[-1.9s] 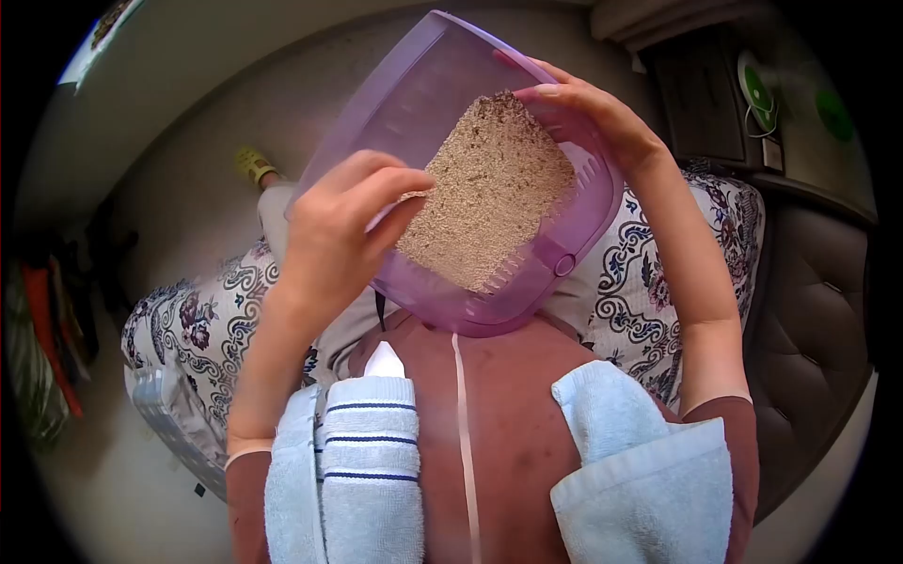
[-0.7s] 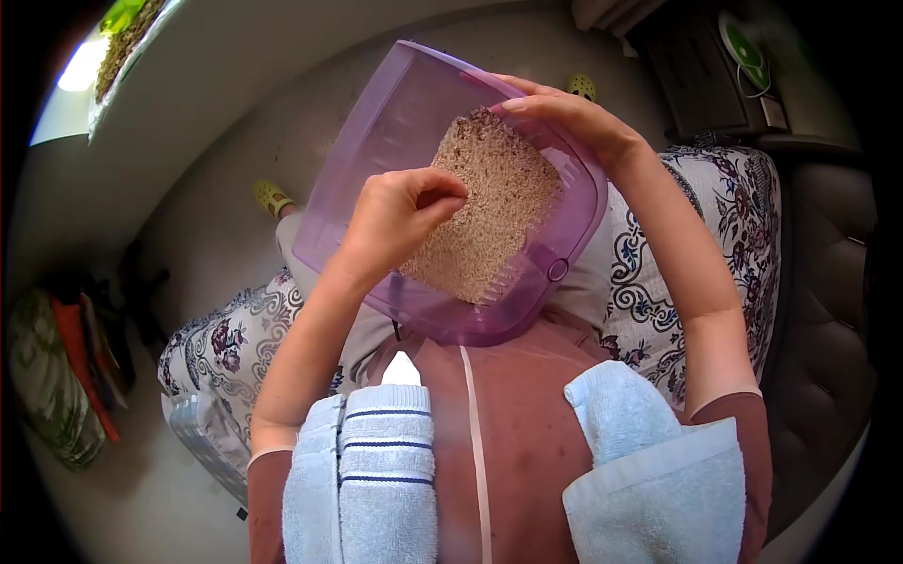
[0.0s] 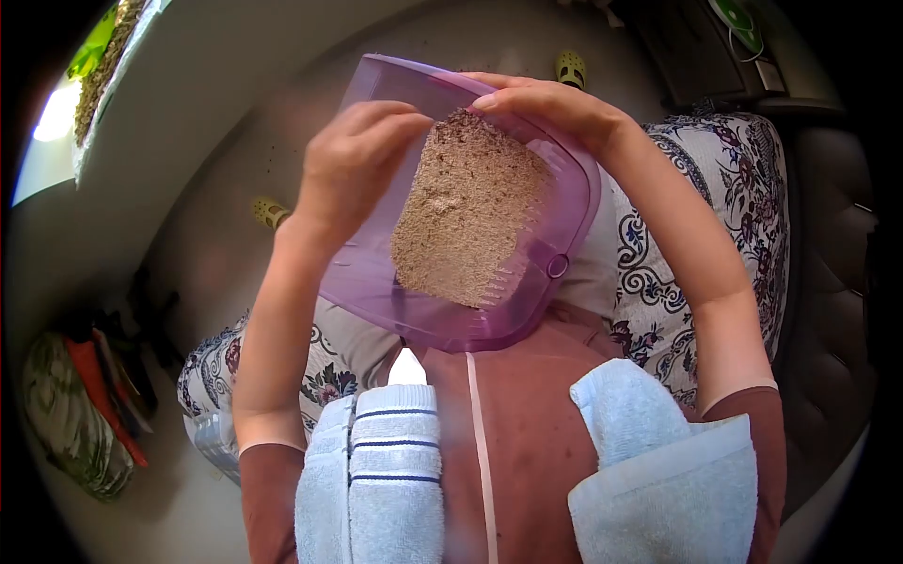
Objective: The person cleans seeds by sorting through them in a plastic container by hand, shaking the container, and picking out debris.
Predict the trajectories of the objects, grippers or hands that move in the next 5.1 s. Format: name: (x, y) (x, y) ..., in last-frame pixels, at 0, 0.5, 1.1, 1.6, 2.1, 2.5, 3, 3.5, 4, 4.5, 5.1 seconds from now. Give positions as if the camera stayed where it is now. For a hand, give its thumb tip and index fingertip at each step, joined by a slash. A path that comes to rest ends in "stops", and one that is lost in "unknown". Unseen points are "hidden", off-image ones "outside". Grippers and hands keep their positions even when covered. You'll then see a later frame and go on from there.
left hand: (411, 136)/(422, 122) (472, 156)/(505, 140) (443, 141)/(476, 124) (422, 130)/(442, 110) (392, 131)/(406, 115) (405, 138)/(414, 123) (415, 155)/(419, 143) (397, 156)/(397, 143) (399, 120)/(397, 109) (368, 124)/(369, 112) (375, 141)/(376, 131)

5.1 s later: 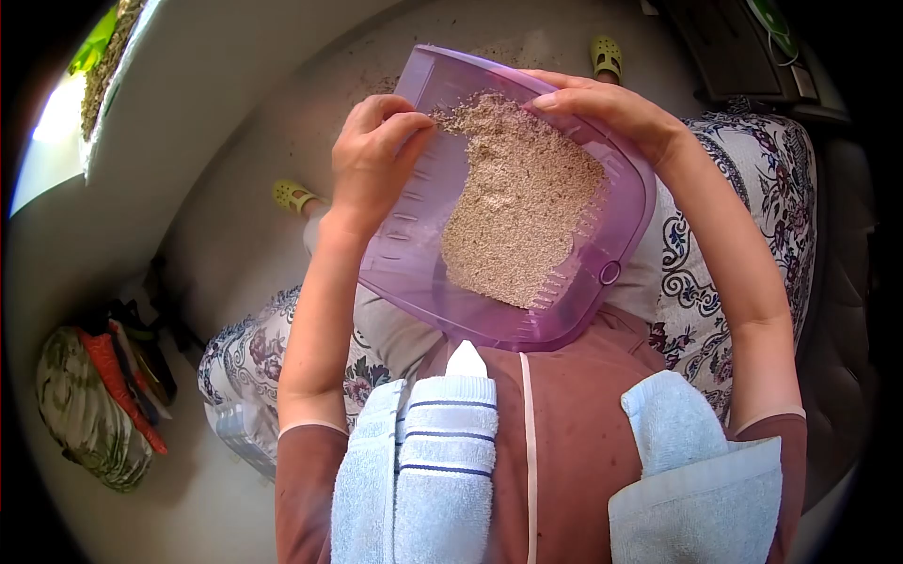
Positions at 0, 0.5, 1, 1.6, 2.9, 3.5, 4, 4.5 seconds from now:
left hand: (424, 130)/(425, 119) (418, 129)/(420, 113) (332, 107)/(328, 89) (439, 103)/(431, 88) (448, 98)/(441, 83) (448, 87)/(440, 79) (423, 91)/(417, 81) (435, 105)/(435, 95)

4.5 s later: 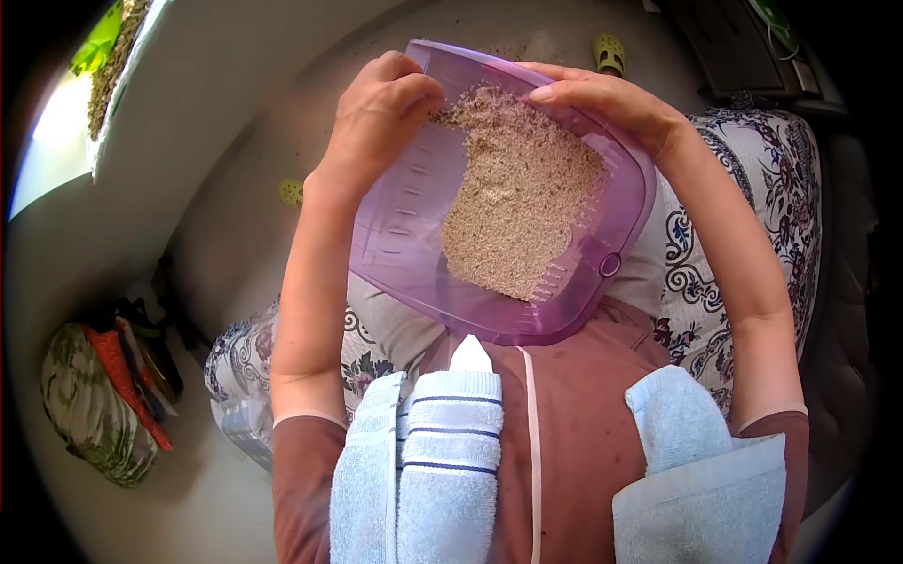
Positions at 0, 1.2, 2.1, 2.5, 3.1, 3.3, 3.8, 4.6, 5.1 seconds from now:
left hand: (434, 100)/(434, 91) (412, 104)/(416, 95) (435, 114)/(429, 107) (331, 105)/(322, 92) (447, 113)/(446, 104) (441, 99)/(439, 90) (327, 101)/(317, 91) (457, 117)/(452, 113) (432, 124)/(433, 103)

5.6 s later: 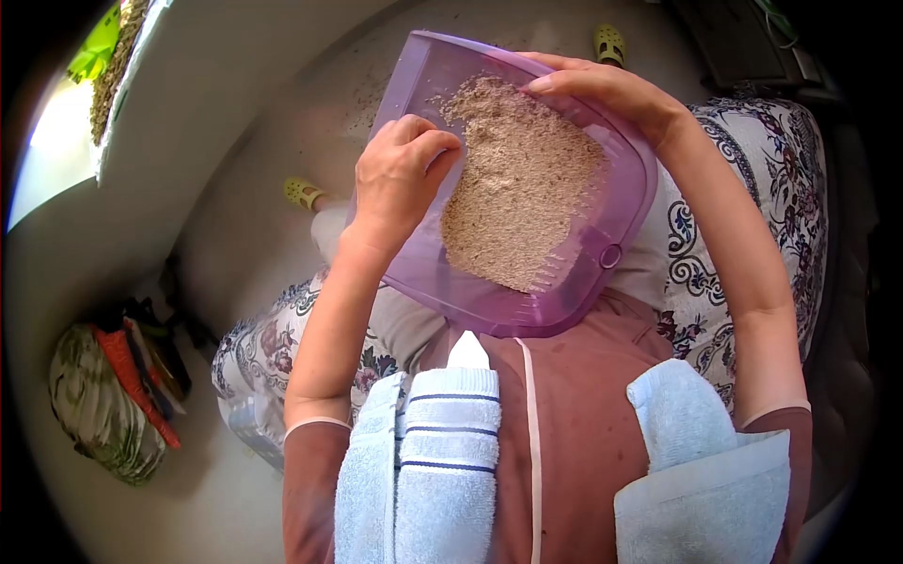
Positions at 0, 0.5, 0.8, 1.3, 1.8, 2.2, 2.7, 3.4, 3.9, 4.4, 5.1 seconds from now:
purple plastic container of seeds: (499, 186) (502, 183) (508, 179) (508, 178) (509, 179) (507, 186) (521, 188) (512, 189) (510, 190) (508, 190) (461, 159)
left hand: (451, 150)/(453, 143) (475, 128)/(475, 113) (488, 126)/(488, 113) (461, 135)/(463, 117) (457, 148)/(460, 131) (508, 127)/(515, 111) (557, 123)/(555, 112) (292, 125)/(267, 96) (560, 230)/(568, 208) (466, 258)/(482, 248) (320, 195)/(353, 157)
right hand: (536, 85)/(502, 70) (540, 82)/(508, 68) (549, 80)/(510, 63) (549, 78)/(508, 63) (551, 81)/(512, 66) (543, 79)/(505, 70) (562, 77)/(521, 66) (558, 84)/(523, 70) (555, 80)/(523, 64) (556, 83)/(520, 72) (566, 86)/(534, 48)

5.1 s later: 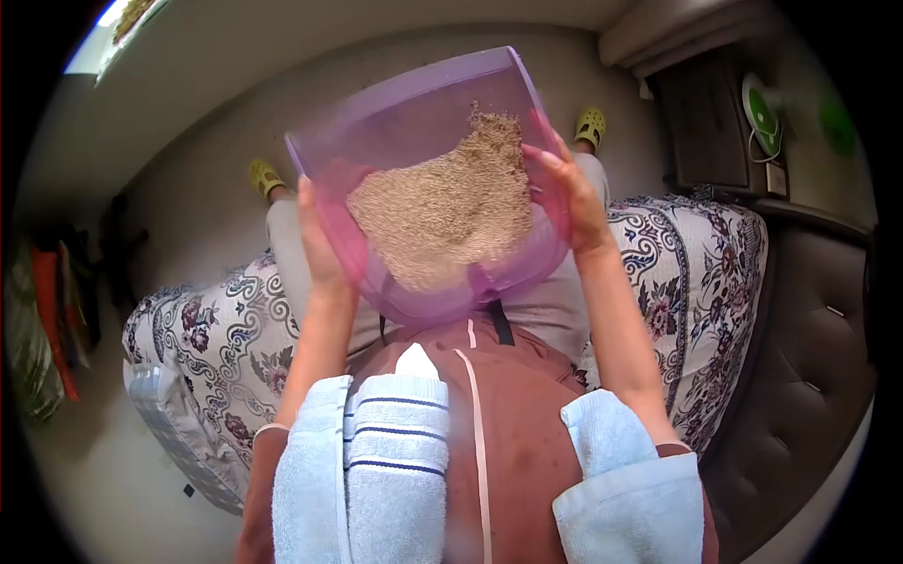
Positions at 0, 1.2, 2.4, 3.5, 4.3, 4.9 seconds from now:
purple plastic container of seeds: (437, 190) (428, 185) (386, 197) (397, 187) (426, 193) (432, 215)
left hand: (301, 181)/(341, 157) (316, 160)/(351, 155) (278, 177)/(321, 171) (289, 171)/(331, 164) (269, 202)/(283, 189) (446, 173)/(464, 161)
right hand: (548, 155)/(531, 115) (532, 140)/(514, 116) (462, 165)/(466, 132) (482, 145)/(481, 119) (513, 116)/(489, 93) (498, 134)/(469, 111)

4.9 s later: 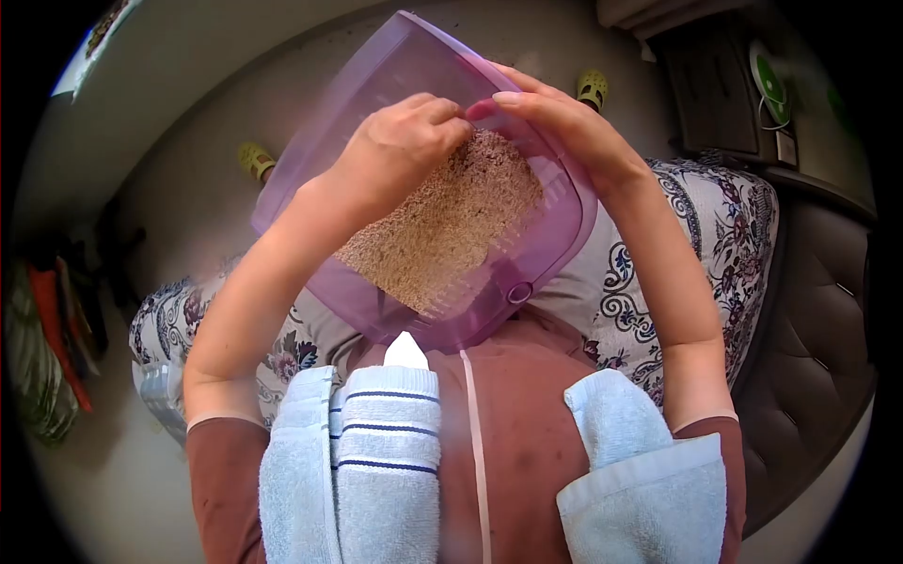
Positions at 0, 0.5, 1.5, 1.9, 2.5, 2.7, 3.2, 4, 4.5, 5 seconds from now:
left hand: (446, 141)/(466, 126) (460, 158)/(473, 145) (396, 137)/(413, 124) (430, 130)/(443, 113) (407, 126)/(413, 113) (401, 125)/(406, 114) (419, 98)/(424, 86) (349, 83)/(340, 47) (381, 110)/(361, 71) (383, 112)/(356, 74)

